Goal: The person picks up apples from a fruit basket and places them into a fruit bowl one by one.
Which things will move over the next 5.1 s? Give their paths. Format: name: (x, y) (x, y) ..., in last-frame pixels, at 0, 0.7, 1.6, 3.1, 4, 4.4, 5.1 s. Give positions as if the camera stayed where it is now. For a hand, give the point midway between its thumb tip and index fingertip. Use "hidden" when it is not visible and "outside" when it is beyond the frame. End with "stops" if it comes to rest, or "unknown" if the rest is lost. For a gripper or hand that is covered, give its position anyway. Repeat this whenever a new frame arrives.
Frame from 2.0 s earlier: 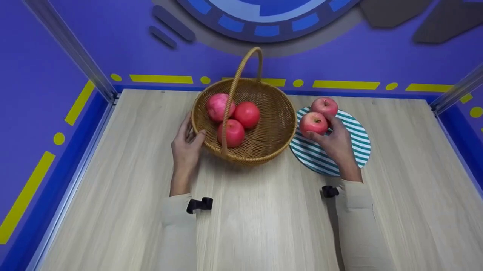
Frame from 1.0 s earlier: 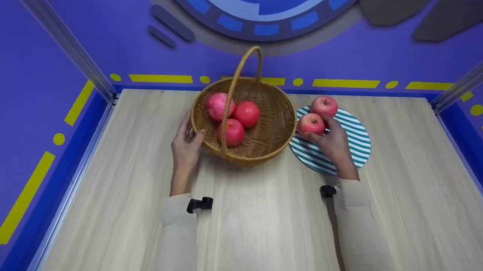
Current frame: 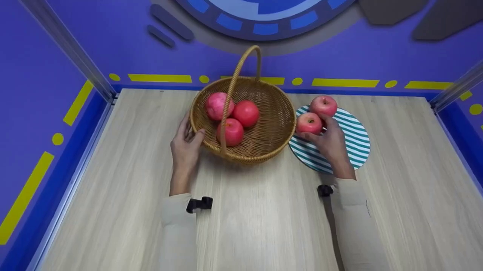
right hand: (312, 126) (311, 127) (319, 123) (314, 117) (291, 117) (277, 114) (261, 111)

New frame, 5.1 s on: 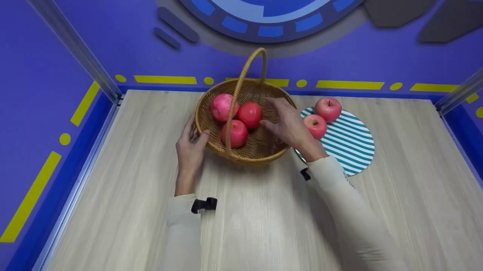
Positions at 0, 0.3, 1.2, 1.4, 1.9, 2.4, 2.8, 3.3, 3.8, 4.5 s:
red apple with a yellow patch: (250, 115) (250, 115) (250, 115) (251, 115) (253, 118) (253, 118) (254, 118) (256, 118) (256, 108) (266, 107)
right hand: (266, 113) (263, 113) (257, 114) (257, 114) (257, 115) (259, 115) (259, 117) (258, 120) (260, 110) (271, 109)

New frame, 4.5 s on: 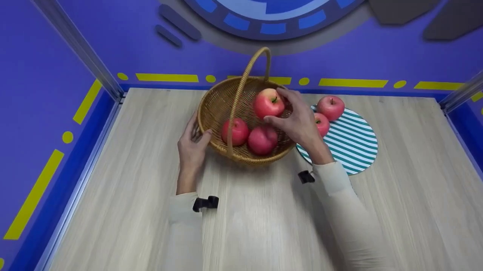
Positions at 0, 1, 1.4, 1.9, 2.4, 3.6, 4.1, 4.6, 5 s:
red apple with a yellow patch: (269, 105) (301, 111) (306, 112) (313, 111) (329, 108) (359, 112) (361, 116) (355, 121) (350, 124)
right hand: (274, 107) (306, 113) (311, 114) (317, 113) (333, 111) (363, 113) (366, 117) (359, 122) (355, 125)

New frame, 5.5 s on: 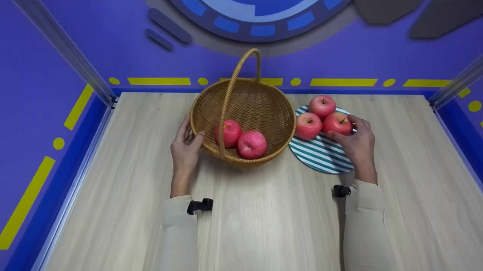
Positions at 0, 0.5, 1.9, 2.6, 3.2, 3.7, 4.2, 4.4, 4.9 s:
right hand: (341, 127) (339, 129) (343, 123) (334, 116) (313, 118) (299, 123) (285, 127) (279, 127) (262, 136)

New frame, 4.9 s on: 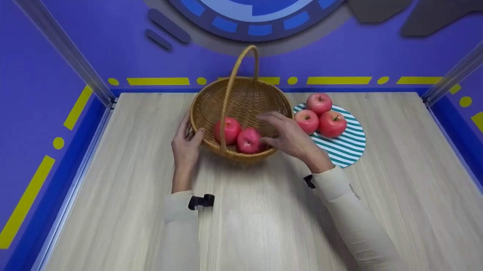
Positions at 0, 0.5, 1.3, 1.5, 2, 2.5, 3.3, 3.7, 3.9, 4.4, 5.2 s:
pinkish-red apple: (250, 141) (250, 141) (249, 143) (249, 139) (252, 127) (264, 121) (295, 108) (311, 103) (322, 100) (338, 98) (353, 98)
right hand: (261, 132) (253, 141) (249, 144) (249, 141) (254, 130) (268, 124) (301, 112) (316, 106) (326, 103) (343, 101) (358, 101)

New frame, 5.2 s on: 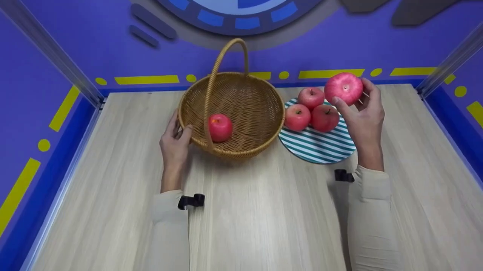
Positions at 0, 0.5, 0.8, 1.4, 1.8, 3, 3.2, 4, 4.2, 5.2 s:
pinkish-red apple: (343, 90) (351, 92) (355, 94) (358, 101) (355, 107) (352, 116) (352, 116) (350, 116) stops
right hand: (349, 93) (357, 94) (360, 96) (365, 102) (363, 109) (361, 115) (361, 116) (359, 116) (358, 116) (367, 101)

